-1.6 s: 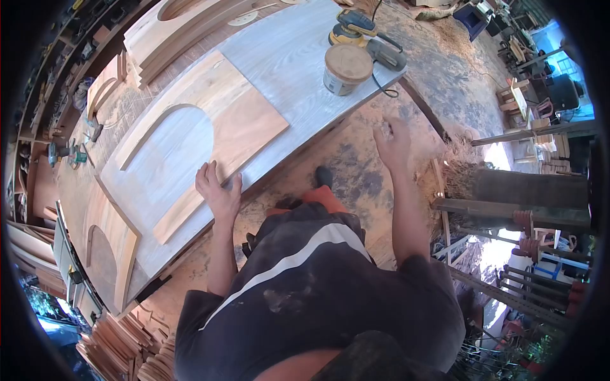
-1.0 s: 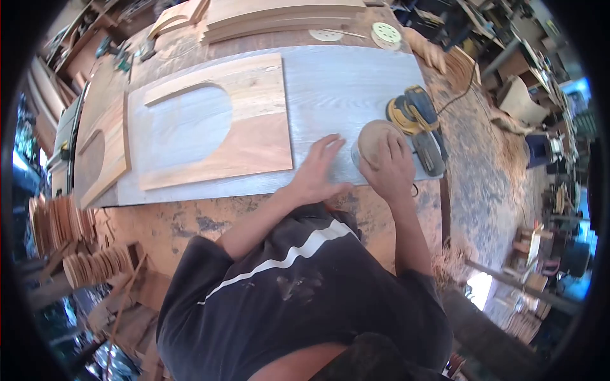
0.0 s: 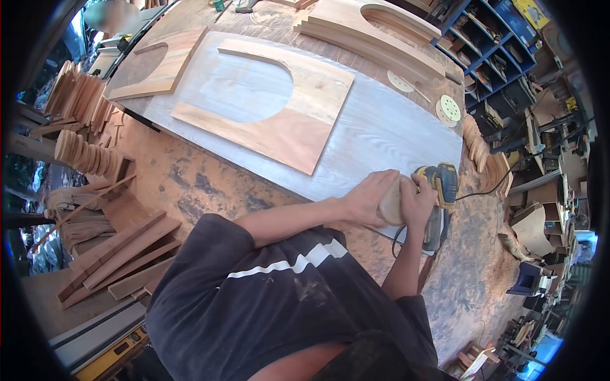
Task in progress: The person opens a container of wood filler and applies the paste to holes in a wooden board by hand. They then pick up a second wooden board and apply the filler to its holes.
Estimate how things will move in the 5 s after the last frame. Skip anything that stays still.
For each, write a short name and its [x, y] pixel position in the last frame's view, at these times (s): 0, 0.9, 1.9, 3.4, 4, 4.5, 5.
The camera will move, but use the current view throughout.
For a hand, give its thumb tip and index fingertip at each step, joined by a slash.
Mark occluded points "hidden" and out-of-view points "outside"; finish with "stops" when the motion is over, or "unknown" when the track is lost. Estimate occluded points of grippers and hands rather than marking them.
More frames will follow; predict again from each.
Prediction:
round brown tub lid: [397, 200] [408, 147] [393, 159] stops
white tub of wood filler: [386, 208] [396, 200] [386, 190] [326, 135] stops
wooden board with arch cutout: [307, 107] [307, 107] [303, 111] [294, 122] stops
left hand: [385, 223]/[396, 171] [345, 216]/[348, 163] [272, 137]/[266, 116] [243, 129]/[239, 119] stops
right hand: [404, 181]/[413, 177] [411, 158]/[418, 148] [364, 205]/[393, 200] [356, 151]/[360, 137] [339, 142]/[332, 134] [334, 142]/[327, 135] [325, 142]/[319, 134]

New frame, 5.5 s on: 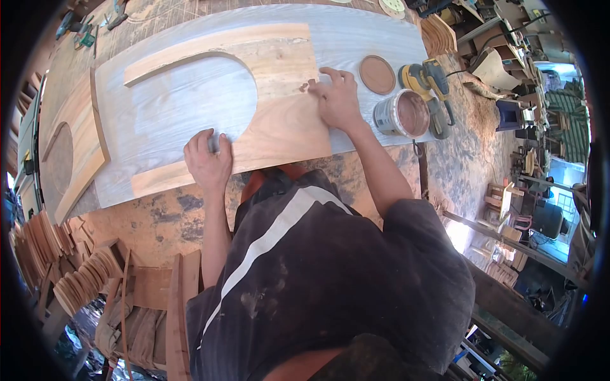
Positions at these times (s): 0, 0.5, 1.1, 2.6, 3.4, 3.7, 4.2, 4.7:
right hand: [323, 95]/[311, 88] [335, 97]/[321, 87] [337, 99]/[322, 90] [334, 94]/[322, 89] [322, 90]/[315, 81] [332, 86]/[320, 75] [322, 86]/[317, 77] [320, 90]/[308, 86]

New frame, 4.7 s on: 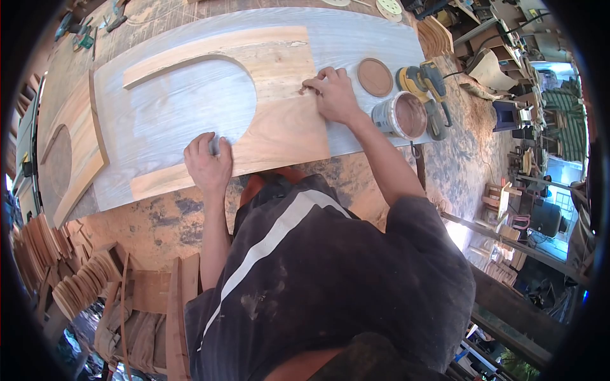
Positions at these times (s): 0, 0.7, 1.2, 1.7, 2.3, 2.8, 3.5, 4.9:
right hand: [319, 93]/[306, 89] [314, 83]/[303, 78] [314, 84]/[301, 79] [316, 91]/[305, 88] [311, 99]/[297, 94] [313, 98]/[297, 94] [314, 98]/[299, 95] [386, 134]/[404, 113]

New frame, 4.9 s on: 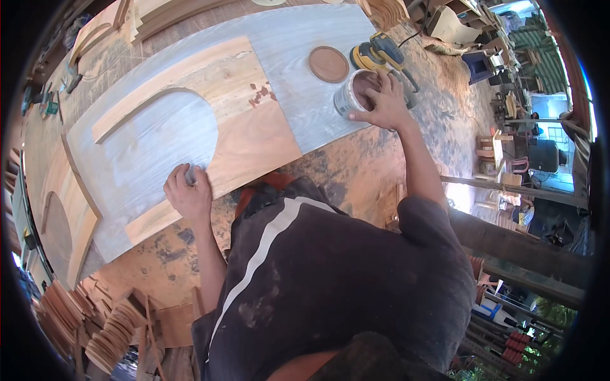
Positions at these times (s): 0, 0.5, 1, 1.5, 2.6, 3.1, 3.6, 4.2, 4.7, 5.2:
wooden board with arch cutout: [238, 114] [233, 114] [230, 118] stops
right hand: [351, 118]/[365, 91] [288, 120]/[279, 97] [245, 132]/[242, 109] [235, 139]/[230, 116] [231, 134]/[228, 106] [227, 134]/[225, 105] [222, 137]/[220, 112] [218, 129]/[221, 111] stops

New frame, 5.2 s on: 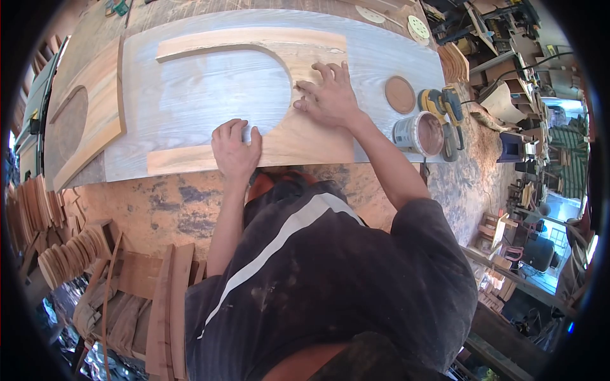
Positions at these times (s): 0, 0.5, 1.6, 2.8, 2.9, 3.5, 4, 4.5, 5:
right hand: [297, 108]/[301, 86] [314, 100]/[324, 84] [310, 104]/[323, 85] [328, 105]/[335, 88] [353, 115]/[363, 96] [406, 155]/[423, 134] [417, 148]/[432, 135] [413, 144]/[429, 133] [352, 94]/[349, 81]

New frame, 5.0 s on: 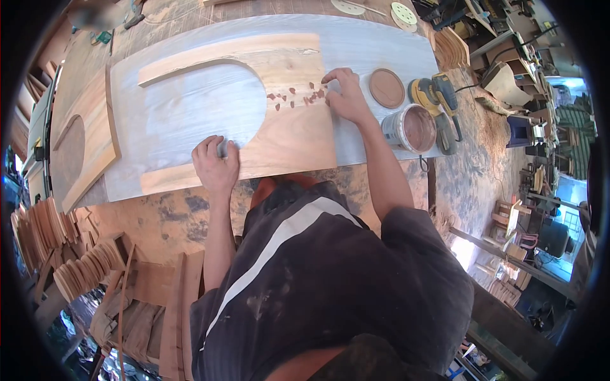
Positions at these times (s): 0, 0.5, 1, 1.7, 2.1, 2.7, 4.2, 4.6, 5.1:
left hand: [229, 143]/[221, 138] [226, 142]/[218, 137] [167, 155]/[159, 151] [142, 155]/[132, 158] [143, 155]/[132, 158] unknown
right hand: [328, 96]/[323, 81] [315, 86]/[308, 81] [317, 88]/[309, 82] [285, 89]/[275, 86] [279, 92]/[273, 88] [279, 94]/[269, 92] [309, 63]/[299, 57] [301, 60]/[293, 56] [311, 61]/[298, 57]

